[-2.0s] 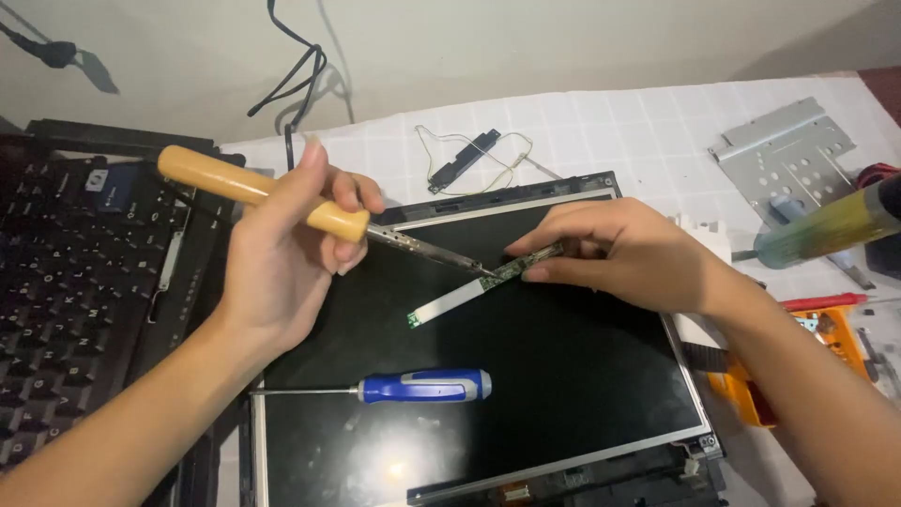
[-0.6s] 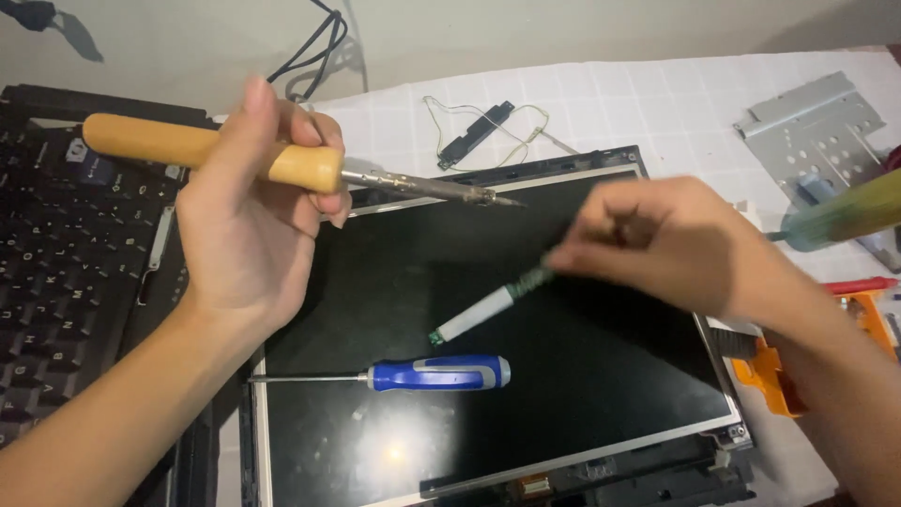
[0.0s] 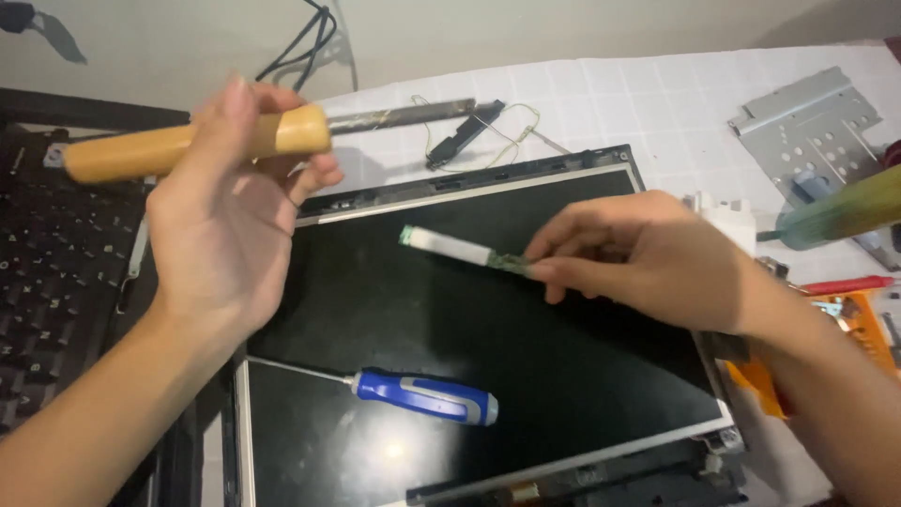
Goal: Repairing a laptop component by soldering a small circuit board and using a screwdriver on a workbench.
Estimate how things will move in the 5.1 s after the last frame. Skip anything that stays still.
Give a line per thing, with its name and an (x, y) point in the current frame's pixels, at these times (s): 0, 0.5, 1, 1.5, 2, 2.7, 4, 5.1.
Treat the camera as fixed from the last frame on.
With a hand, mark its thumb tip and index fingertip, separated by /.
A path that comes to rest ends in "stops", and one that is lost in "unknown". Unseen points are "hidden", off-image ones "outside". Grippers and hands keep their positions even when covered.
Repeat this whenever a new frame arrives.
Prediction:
wooden-handled soldering iron: (300, 130) (672, 65) (754, 103) (735, 147) stops
narrow green and white circuit board: (481, 256) (487, 270) (507, 271) (502, 252) (571, 151) (763, 177) outside (874, 334)
blue and grey screwdriver: (377, 386) (377, 386) (377, 386) (377, 386) (377, 386) (377, 386) (769, 359) (835, 397)
left hand: (239, 93)/(285, 110) outside/(653, 38) (759, 44)/(684, 100) (715, 123)/(697, 105) (522, 154)/(497, 134) (393, 378)/(391, 312) (790, 419)/(797, 353) (880, 446)/(844, 389)
right hand: (544, 277)/(529, 266) (522, 275)/(512, 264) (535, 287)/(544, 267) (543, 267)/(554, 254) (607, 160)/(607, 193) (792, 224)/(750, 266) (888, 320)/(812, 381) outside/(877, 346)

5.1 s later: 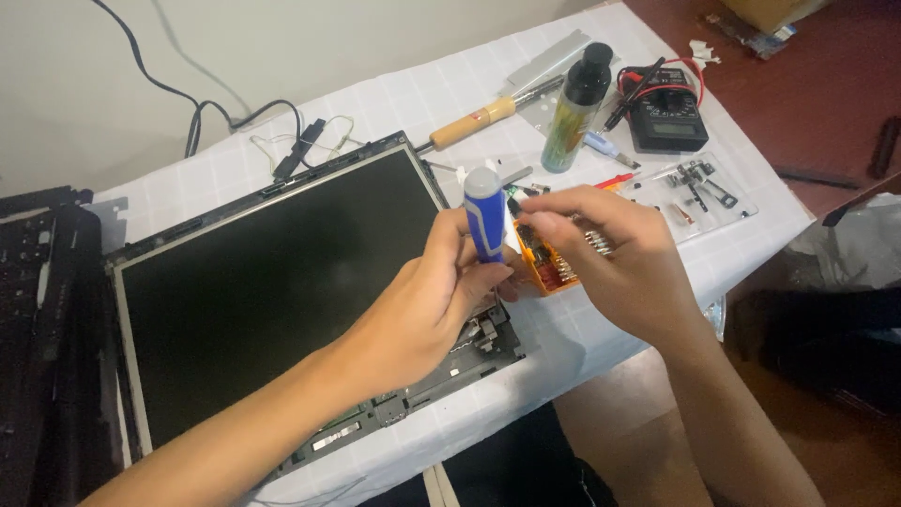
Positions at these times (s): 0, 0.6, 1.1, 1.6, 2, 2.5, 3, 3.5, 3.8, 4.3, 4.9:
blue and grey screwdriver: (490, 249) (501, 259) (525, 251) (517, 267) (540, 256) (498, 269) (526, 240) (521, 263) (522, 259) (533, 267) (521, 264)
left hand: (497, 266)/(494, 242) (505, 286)/(516, 201) (513, 306)/(526, 224) (479, 349)/(502, 306) (468, 324)/(506, 302) (486, 301)/(506, 293) (493, 297)/(498, 286) (493, 299)/(493, 284) (490, 293)/(489, 301) (492, 300)/(491, 299) (497, 300)/(487, 300)
right hand: (545, 217)/(525, 211) (491, 236)/(493, 187) (555, 222)/(549, 184) unknown

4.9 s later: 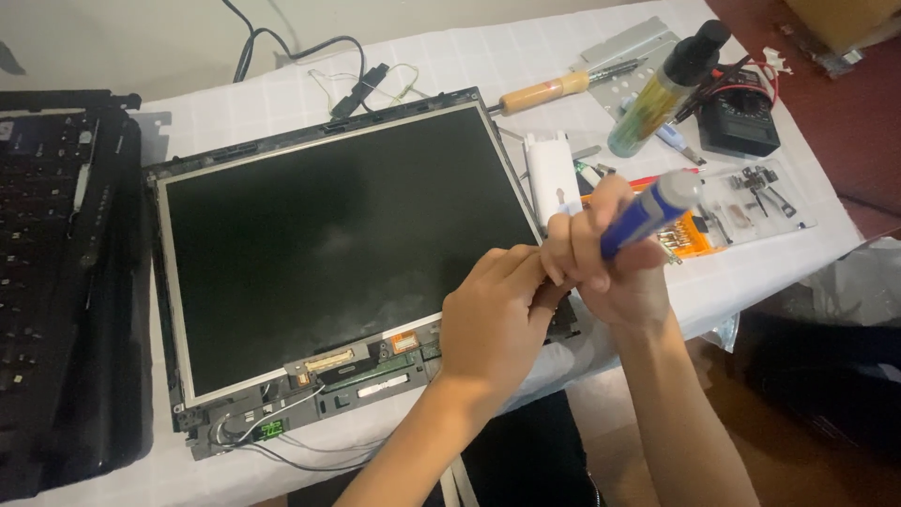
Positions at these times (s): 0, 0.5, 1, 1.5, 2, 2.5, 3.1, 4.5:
blue and grey screwdriver: (608, 245) (605, 256) (605, 255) (600, 247) (595, 250) (586, 225) (598, 230) (601, 231)
left hand: (570, 279)/(558, 279) (568, 284)/(556, 282) (575, 280)/(555, 287) (569, 278)/(560, 289) (576, 281)/(571, 281) (586, 275)/(571, 272) (576, 277)/(577, 271) (569, 280)/(584, 270)
right hand: (665, 258)/(595, 229) (668, 254)/(592, 249) (676, 266)/(586, 250) (654, 240)/(581, 241) (632, 239)/(564, 247) (587, 225)/(571, 206) (583, 240)/(580, 217) (589, 250)/(593, 211)

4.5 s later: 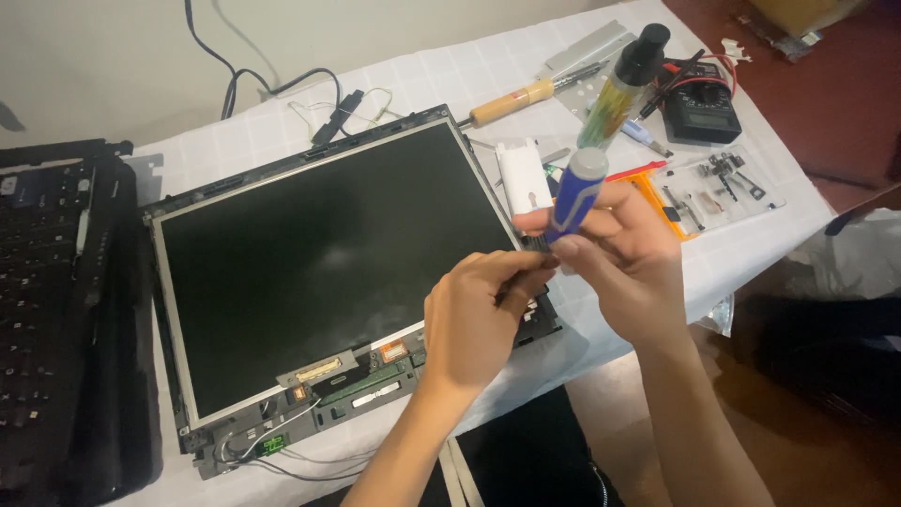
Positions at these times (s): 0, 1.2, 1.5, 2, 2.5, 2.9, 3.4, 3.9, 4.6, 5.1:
blue and grey screwdriver: (560, 225) (520, 229) (504, 229) (478, 227) (516, 224) (518, 226) (499, 217) (478, 214) (471, 220) (389, 184)
left hand: (537, 274)/(550, 263) (541, 271)/(532, 278) (538, 263)/(525, 277) (525, 254)/(520, 280) (535, 261)/(542, 274) (534, 262)/(545, 275) (523, 250)/(523, 282) (517, 247)/(523, 268) (520, 244)/(523, 268) (377, 260)/(378, 262)
right hand: (550, 244)/(551, 207) (553, 290)/(536, 262) (548, 290)/(531, 274) (553, 286)/(534, 279) (564, 235)/(540, 219) (535, 235)/(528, 205) (546, 282)/(527, 259) (535, 277)/(522, 244) (581, 243)/(578, 218) (584, 229)/(576, 214)

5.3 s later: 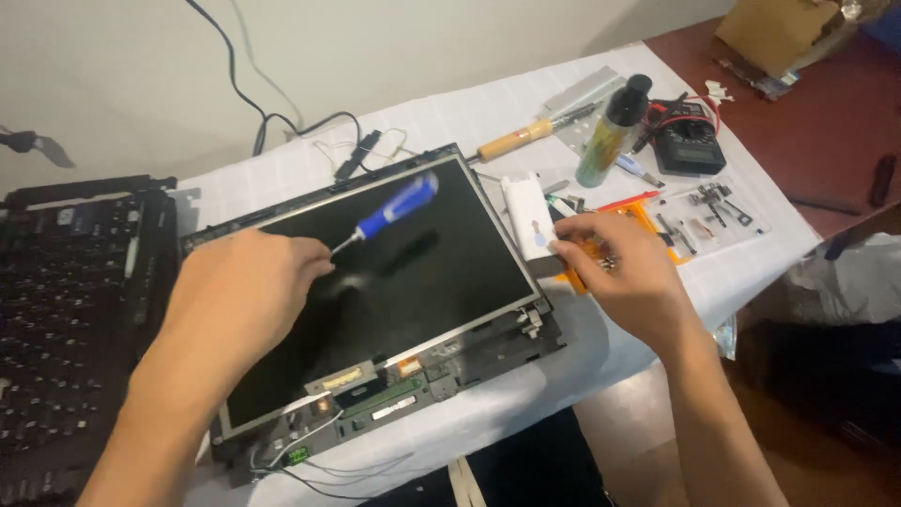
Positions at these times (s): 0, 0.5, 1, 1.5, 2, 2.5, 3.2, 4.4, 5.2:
wooden-handled soldering iron: (538, 130) (538, 130) (538, 130) (538, 130) (521, 110) (527, 59) (418, 74) (432, 108) (549, 57)
blue and grey screwdriver: (370, 227) (383, 271) (379, 235) (370, 230) (312, 249) (317, 251) (308, 259) (325, 265) (325, 265)
left hand: (318, 261)/(319, 276) (336, 274)/(335, 259) (340, 260)/(350, 243) (338, 246)/(346, 232) (280, 268)/(284, 258) (279, 281)/(283, 264) (256, 298)/(274, 292) (337, 369)/(336, 346) (537, 224)/(531, 209)
right hand: (559, 244)/(556, 230) (527, 231)/(521, 213) (493, 200)/(487, 186) (540, 149)/(509, 132) (513, 129)/(495, 125) (500, 86)/(488, 64) (415, 27)/(419, 20) (445, 79)/(440, 61) (555, 11)/(547, 12)

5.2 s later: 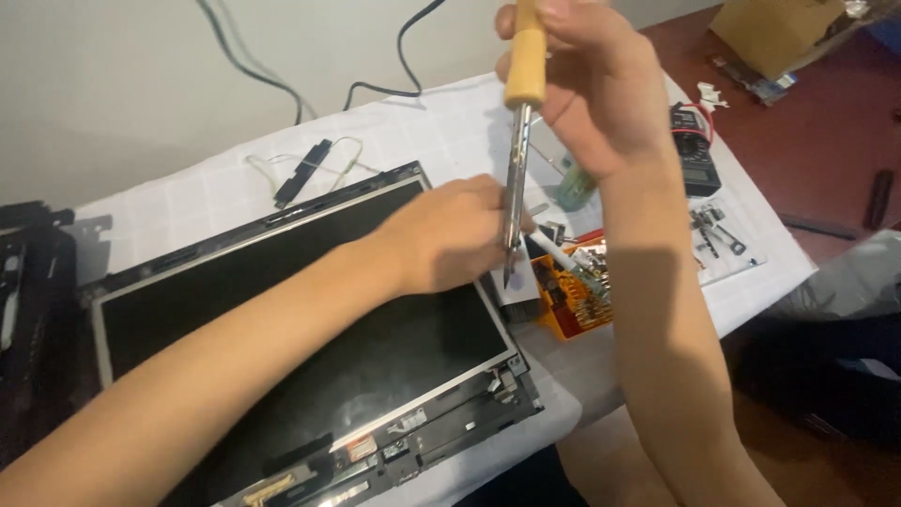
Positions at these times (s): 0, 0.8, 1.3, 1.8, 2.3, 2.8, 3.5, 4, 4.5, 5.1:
wooden-handled soldering iron: (527, 77) (471, 123) (388, 145) (385, 149) (404, 158) (403, 160) (396, 166) (393, 166) (390, 163) (382, 169)
narrow green and white circuit board: (569, 263) (444, 250) (304, 276) (294, 272) (300, 275) (295, 276) stops
left hand: (513, 263)/(507, 246) (418, 258)/(426, 248) (270, 286)/(287, 270) (264, 284)/(270, 275) (271, 285)/(268, 290) (263, 283)/(267, 279) (273, 290)/(271, 293) (273, 290)/(272, 292) (270, 292)/(272, 289) (269, 293)/(270, 284)
right hand: (534, 23)/(523, 21) (465, 69)/(418, 43) (392, 102)/(387, 84) (398, 118)/(405, 91) (420, 130)/(428, 89) (420, 133)/(426, 91) (413, 139)/(419, 96) (407, 136)/(413, 98) (407, 132)/(411, 99) (401, 138)/(408, 101)

